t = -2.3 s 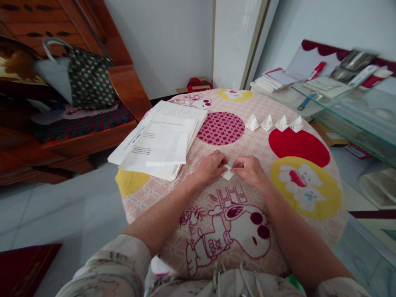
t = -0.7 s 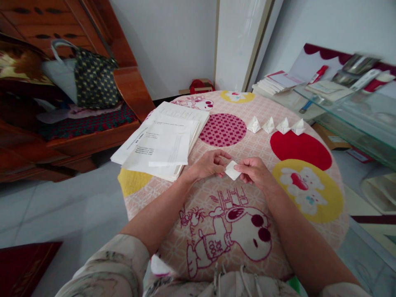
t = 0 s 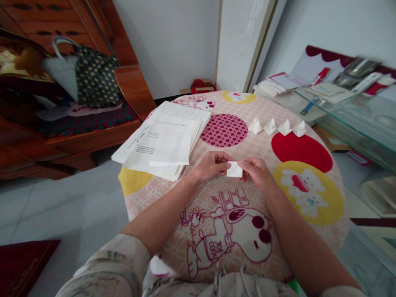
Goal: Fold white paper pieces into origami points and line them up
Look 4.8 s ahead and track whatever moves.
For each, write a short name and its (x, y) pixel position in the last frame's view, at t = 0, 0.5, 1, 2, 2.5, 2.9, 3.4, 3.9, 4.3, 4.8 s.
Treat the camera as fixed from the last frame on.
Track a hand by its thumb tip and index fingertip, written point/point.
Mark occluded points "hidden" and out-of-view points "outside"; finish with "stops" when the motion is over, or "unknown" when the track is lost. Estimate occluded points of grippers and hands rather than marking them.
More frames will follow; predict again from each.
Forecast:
left hand: (231, 167)/(233, 163) (231, 166)/(228, 166) (224, 173)/(226, 176) (223, 172)/(224, 175) (223, 171)/(218, 177) (222, 171)/(219, 174) (224, 171)/(222, 171) (229, 169)/(224, 168) stops
right hand: (235, 164)/(238, 172) (234, 167)/(237, 171) (234, 176)/(232, 177) (234, 174)/(235, 179) (233, 171)/(236, 177) (232, 172)/(236, 175) (233, 172)/(236, 175) (238, 167)/(239, 173) stops

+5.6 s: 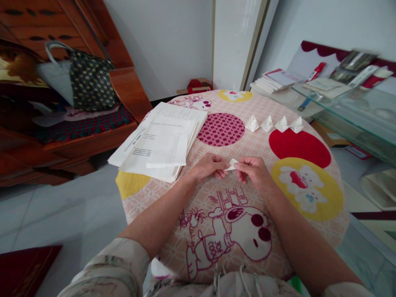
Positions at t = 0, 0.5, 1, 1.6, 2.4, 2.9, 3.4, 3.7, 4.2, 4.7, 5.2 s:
left hand: (230, 167)/(228, 171) (229, 167)/(226, 170) (231, 172)/(229, 174) (230, 172)/(225, 175) (225, 170)/(224, 172) (227, 160)/(226, 160) (227, 167)/(227, 165) (224, 169)/(225, 163) (224, 168)/(227, 164) (226, 169)/(227, 166) (223, 166)/(224, 167)
right hand: (234, 165)/(239, 174) (236, 163)/(240, 171) (232, 166)/(237, 175) (234, 171)/(239, 177) (236, 168)/(241, 175) (232, 168)/(232, 167) (234, 167)/(230, 165) (235, 166)/(234, 161) (233, 168)/(231, 169) (232, 173)/(230, 171) (229, 166)/(232, 171)

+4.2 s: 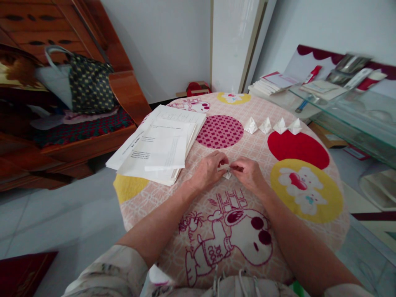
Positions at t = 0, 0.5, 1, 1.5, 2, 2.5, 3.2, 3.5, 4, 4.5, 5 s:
left hand: (223, 170)/(226, 166) (225, 171)/(226, 168) (222, 168)/(223, 169) (220, 169)/(222, 170) (216, 169)/(218, 170) (221, 166)/(220, 168) (224, 167)/(225, 166) (220, 165)/(222, 163) (218, 167)/(224, 166) (218, 167)/(225, 160) (220, 165)/(224, 161)
right hand: (232, 170)/(230, 172) (231, 175)/(229, 173) (229, 168)/(231, 174) (228, 168)/(227, 173) (240, 168)/(236, 171) (232, 168)/(229, 167) (232, 168)/(229, 172) (232, 168)/(229, 172) (231, 167)/(228, 172) (235, 165)/(229, 168) (237, 165)/(229, 168)

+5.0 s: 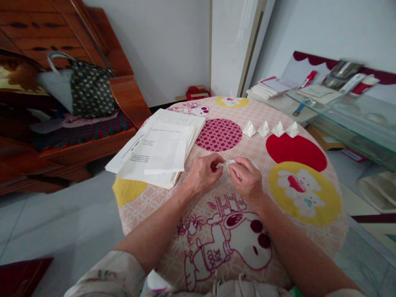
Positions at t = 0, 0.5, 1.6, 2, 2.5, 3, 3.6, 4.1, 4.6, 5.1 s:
small folded white origami piece: (226, 167) (225, 166) (227, 176) (228, 174) (227, 169) (229, 171) (229, 170) (228, 169) (231, 174) (227, 172)
left hand: (219, 168)/(223, 164) (218, 166)/(221, 163) (225, 172)/(226, 171) (220, 174)/(225, 172) (215, 170)/(222, 168) (217, 172)/(225, 170) (217, 171)/(224, 167) (217, 171)/(224, 166) (220, 174)/(228, 170) (229, 184)/(233, 163)
right hand: (236, 168)/(228, 171) (235, 168)/(227, 172) (227, 172)/(227, 172) (229, 174)/(226, 163) (234, 168)/(233, 168) (237, 169)/(241, 179) (235, 165)/(237, 177) (235, 168)/(237, 179) (239, 172)/(246, 179) (237, 171)/(245, 180)

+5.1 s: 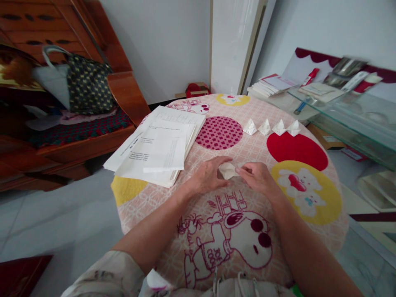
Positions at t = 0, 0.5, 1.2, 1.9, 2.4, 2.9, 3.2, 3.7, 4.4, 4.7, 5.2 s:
small folded white origami piece: (228, 171) (227, 171) (261, 145) (311, 132) stops
white rectangular paper sheet: (165, 153) (165, 153) (165, 153) (165, 153) (165, 153) (165, 153) (165, 153) (165, 153) (168, 161) (169, 162) (203, 164)
left hand: (229, 182)/(233, 161) (214, 173)/(225, 158) (212, 164)/(219, 159) (211, 164)/(219, 160) (211, 165)/(219, 162) (212, 164)/(219, 161) (213, 164)/(220, 163) (197, 150)/(197, 144) (179, 155)/(180, 148) (172, 155)/(176, 155) (210, 161)/(209, 164)
right hand: (237, 170)/(246, 179) (244, 171)/(237, 168) (268, 156)/(263, 155) (317, 137)/(311, 137) (313, 136)/(308, 135) (294, 141)/(288, 138) (245, 177)/(245, 182) (247, 171)/(248, 177) stops

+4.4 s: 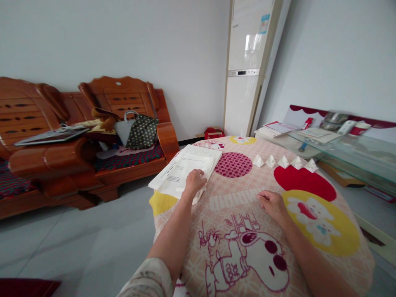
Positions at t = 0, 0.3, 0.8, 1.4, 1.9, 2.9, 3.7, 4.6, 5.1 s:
white rectangular paper sheet: (196, 183) (197, 183) (224, 183) (223, 189) (224, 188) (230, 189) (250, 195) (244, 195) (242, 197)
left hand: (203, 180)/(203, 175) (198, 179)/(200, 180) (228, 184)/(227, 186) (219, 184)/(219, 175) (222, 183)/(221, 177) (224, 177)/(223, 174) (242, 198)/(245, 187) (237, 198)/(228, 201) (229, 196)/(227, 183)
right hand: (258, 197)/(259, 203) (259, 197)/(259, 202) (258, 196)/(259, 202) (258, 196)/(260, 202) (259, 196)/(259, 202) (257, 191)/(259, 201) (261, 192)/(257, 190) (256, 198)/(252, 201) (254, 197)/(254, 185)

